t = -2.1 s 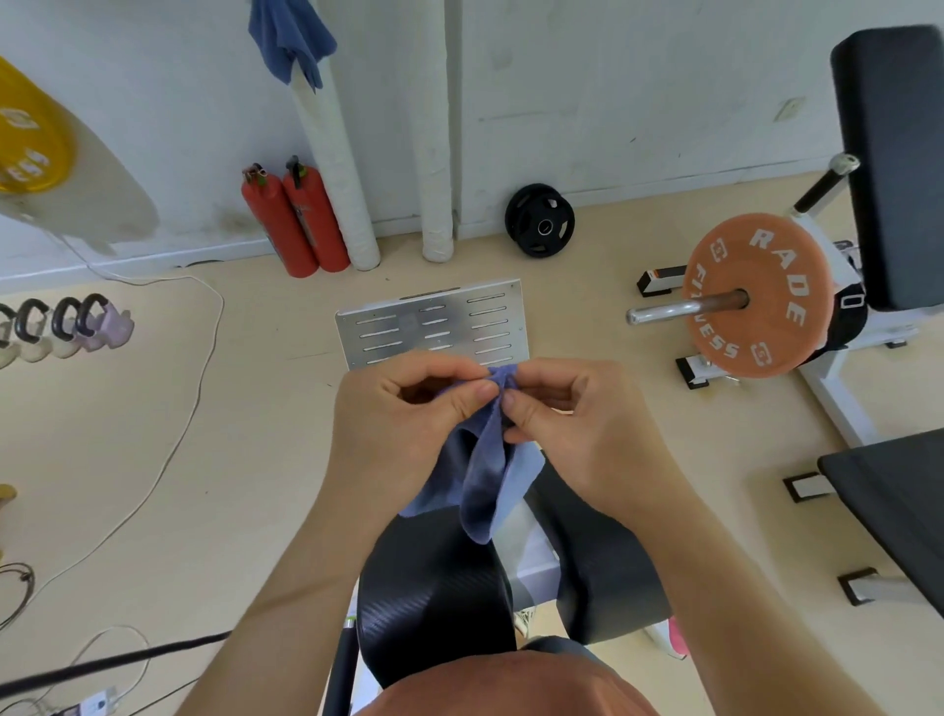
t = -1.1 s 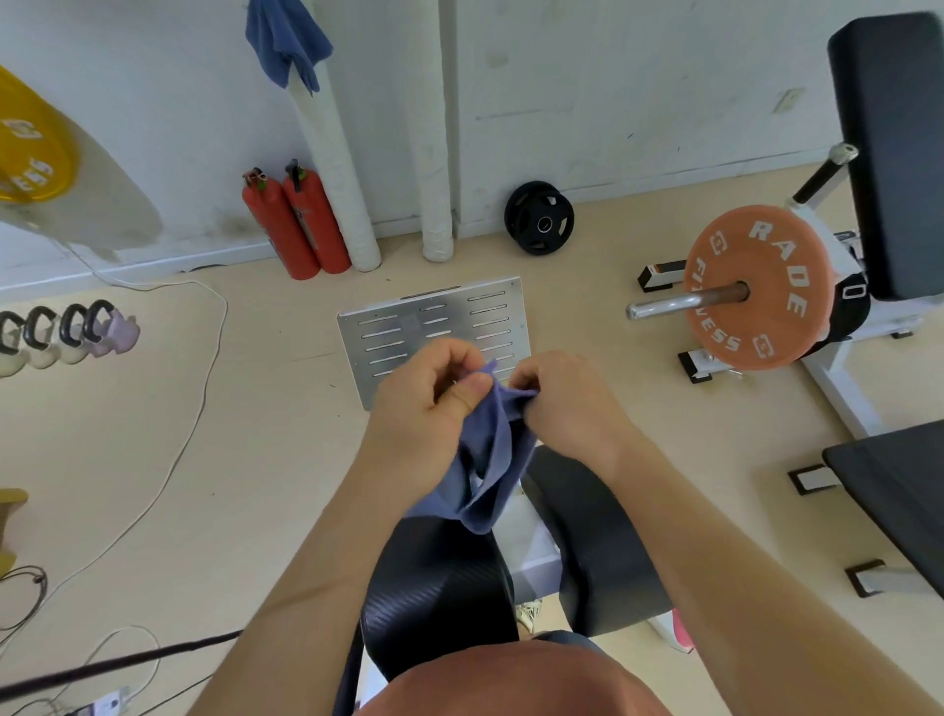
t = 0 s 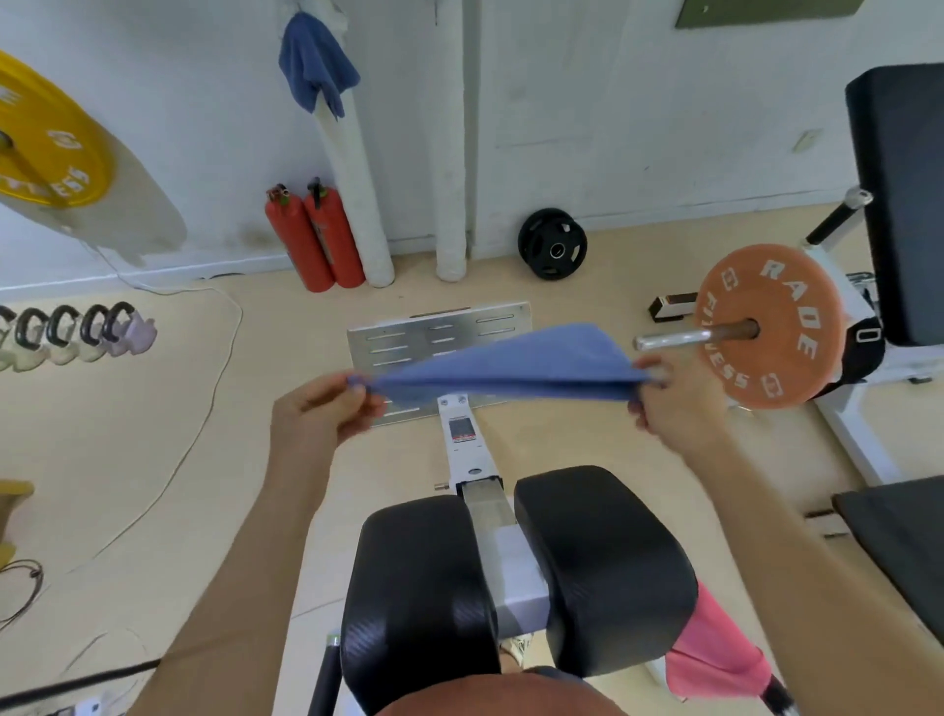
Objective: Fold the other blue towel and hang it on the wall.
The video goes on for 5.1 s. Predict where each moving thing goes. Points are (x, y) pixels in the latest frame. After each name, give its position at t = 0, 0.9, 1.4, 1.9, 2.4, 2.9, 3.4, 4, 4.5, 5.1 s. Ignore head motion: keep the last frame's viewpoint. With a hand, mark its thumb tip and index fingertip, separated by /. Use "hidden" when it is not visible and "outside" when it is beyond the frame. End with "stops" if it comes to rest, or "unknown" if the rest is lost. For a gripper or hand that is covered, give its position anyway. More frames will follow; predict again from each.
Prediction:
blue towel: (509, 368) (503, 562) (506, 566) (520, 567) (523, 552) (511, 539) (523, 502) (545, 479) (608, 365) (637, 583)
left hand: (360, 388)/(371, 378) (390, 622)/(394, 606) (399, 661)/(417, 637) (406, 641)/(422, 650) (505, 521)/(521, 516) (506, 507)/(521, 470) (473, 456)/(490, 457) (496, 438)/(500, 435) (558, 408)/(567, 398) (622, 693)/(625, 693)
right hand: (648, 387)/(631, 372) (618, 606)/(611, 606) (604, 615)/(600, 599) (622, 601)/(620, 591) (519, 500)/(508, 495) (524, 499)/(507, 499) (621, 508)/(603, 510) (635, 425)/(624, 427) (706, 367)/(687, 349) (750, 689)/(749, 679)

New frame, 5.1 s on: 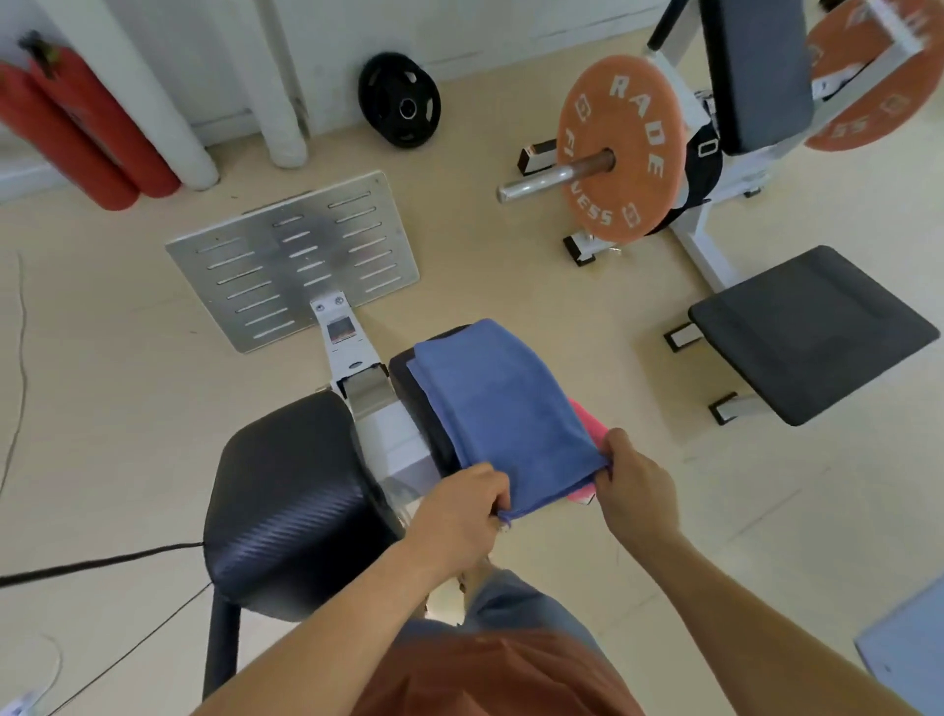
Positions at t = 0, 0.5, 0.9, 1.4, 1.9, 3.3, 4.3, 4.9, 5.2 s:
blue towel: (504, 416) (513, 412) (499, 407) (497, 399) (496, 396) (490, 399) (507, 427) (513, 420) (522, 428)
left hand: (500, 513)/(502, 512) (481, 441)/(500, 437) (434, 354)/(425, 352) (446, 342)/(447, 335) (414, 335)/(424, 352) (459, 408)/(439, 412) (506, 464)/(469, 463) (585, 522)/(569, 470) (557, 475)/(561, 475)
right hand: (611, 473)/(608, 465) (594, 446)/(595, 447) (508, 348)/(498, 318) (488, 340)/(450, 324) (488, 331)/(479, 334) (537, 389)/(539, 366) (562, 437)/(552, 449) (572, 463)/(560, 450) (584, 436)/(571, 408)

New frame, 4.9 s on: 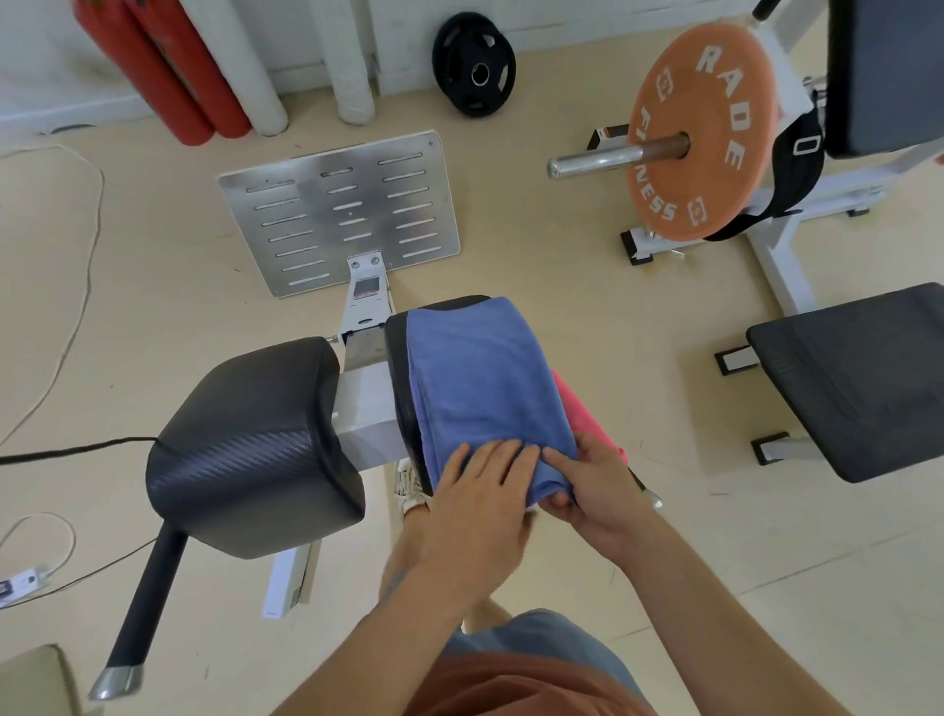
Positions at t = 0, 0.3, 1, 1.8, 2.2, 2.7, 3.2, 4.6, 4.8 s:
blue towel: (484, 396) (487, 404) (497, 422) (503, 422) (493, 411) (433, 443) outside outside outside
left hand: (539, 524)/(535, 463) (513, 463)/(518, 465) (490, 385)/(491, 389) (497, 382)/(486, 377) (466, 416)/(469, 402) (347, 376)/(372, 335) outside outside outside
right hand: (540, 457)/(531, 439) (557, 428)/(550, 394) (506, 386)/(502, 382) (504, 388)/(503, 383) (517, 383)/(512, 368) (456, 385)/(439, 352) outside outside outside

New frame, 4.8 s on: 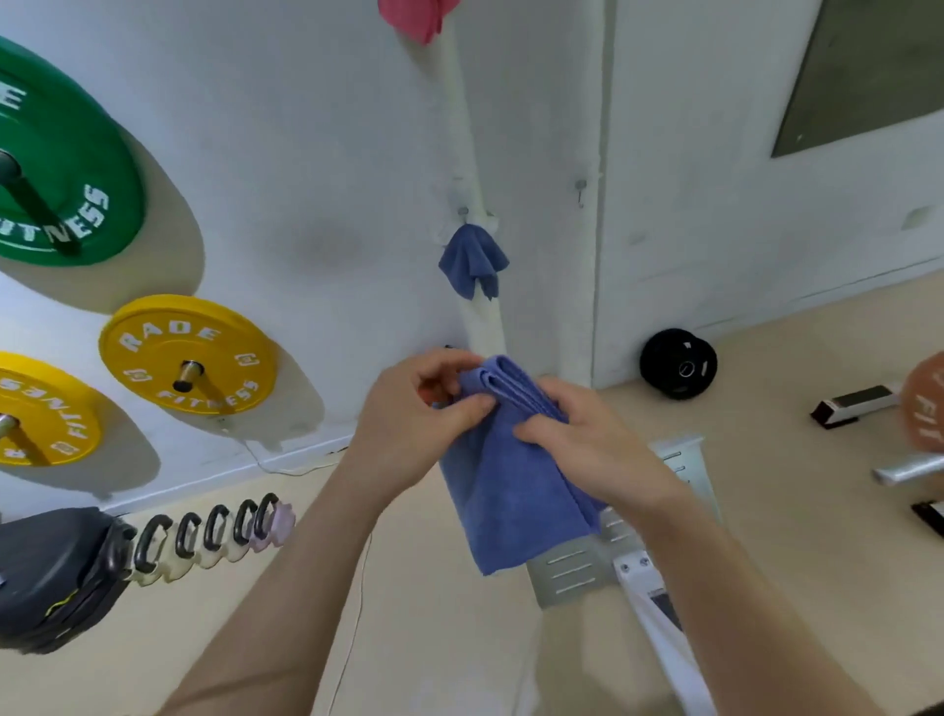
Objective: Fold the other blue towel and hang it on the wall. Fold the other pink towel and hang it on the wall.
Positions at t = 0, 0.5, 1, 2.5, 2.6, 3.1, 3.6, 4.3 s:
blue towel: (509, 469) (448, 235) (520, 114) outside outside outside outside outside
left hand: (488, 400)/(490, 369) (450, 199)/(449, 170) (529, 76)/(515, 60) outside outside outside outside (588, 162)/(603, 167)
right hand: (520, 425)/(495, 415) (478, 211)/(474, 156) (527, 74)/(516, 50) outside outside outside outside (619, 157)/(615, 161)

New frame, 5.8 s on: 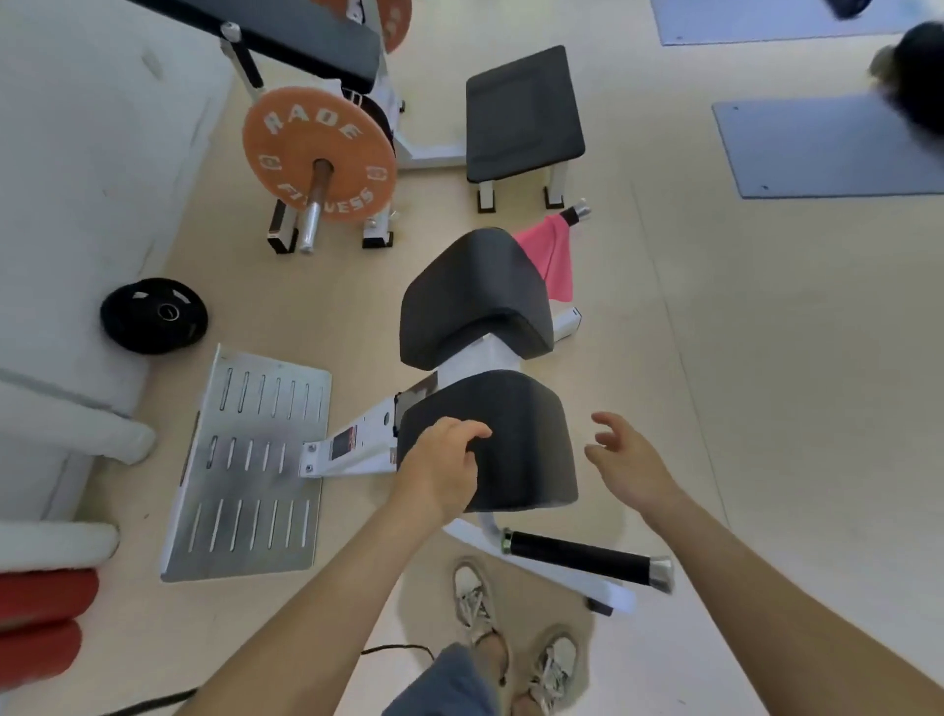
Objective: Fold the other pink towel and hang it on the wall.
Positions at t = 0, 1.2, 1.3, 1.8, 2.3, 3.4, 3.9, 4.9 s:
pink towel: (549, 255) (536, 229) (542, 222) (596, 209) (663, 462) (478, 320) (485, 322) (497, 332)
left hand: (467, 446)/(489, 424) (557, 243)/(550, 236) (564, 243)/(560, 237) (595, 221)/(590, 229) (523, 362)/(537, 344) (482, 476)/(475, 457) (492, 490)/(490, 510) (446, 489)/(430, 492)
right hand: (586, 444)/(591, 413) (549, 240)/(544, 247) (557, 239)/(550, 249) (575, 222)/(554, 217) (592, 332)/(574, 354) (523, 266)/(514, 273) (517, 274)/(527, 266) unknown

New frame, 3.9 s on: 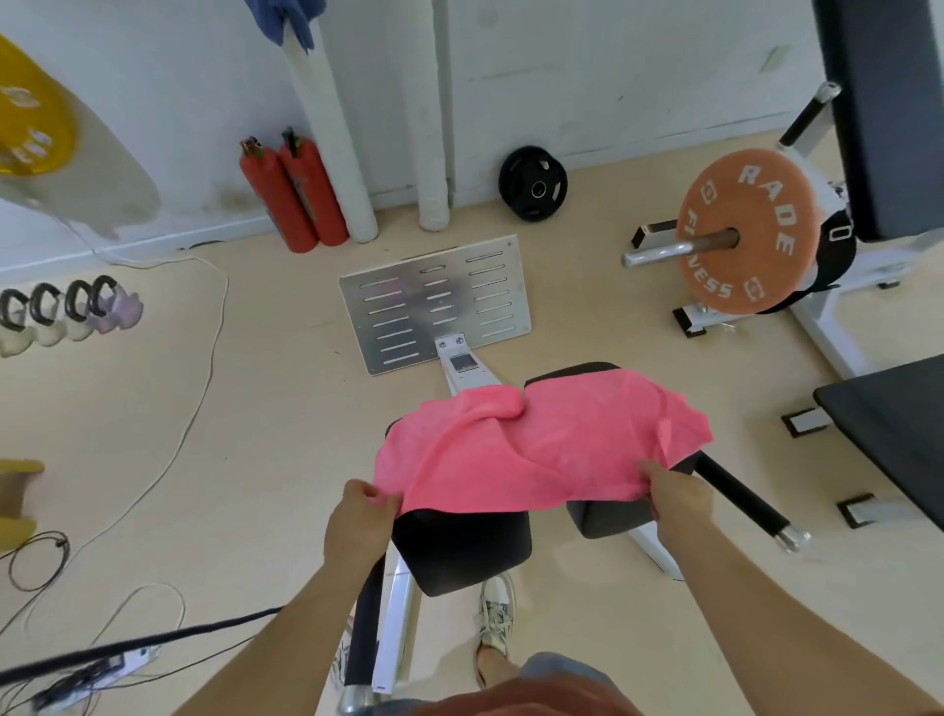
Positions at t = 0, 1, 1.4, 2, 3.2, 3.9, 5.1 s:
pink towel: (543, 441) (520, 453) (496, 472) (491, 487) (467, 490) (456, 470) (304, 448)
left hand: (395, 495)/(379, 497) (377, 449)/(370, 434) (475, 435)/(503, 402) (457, 422)/(473, 404) (481, 400)/(492, 387) (464, 373)/(460, 358) (210, 307)/(228, 293)

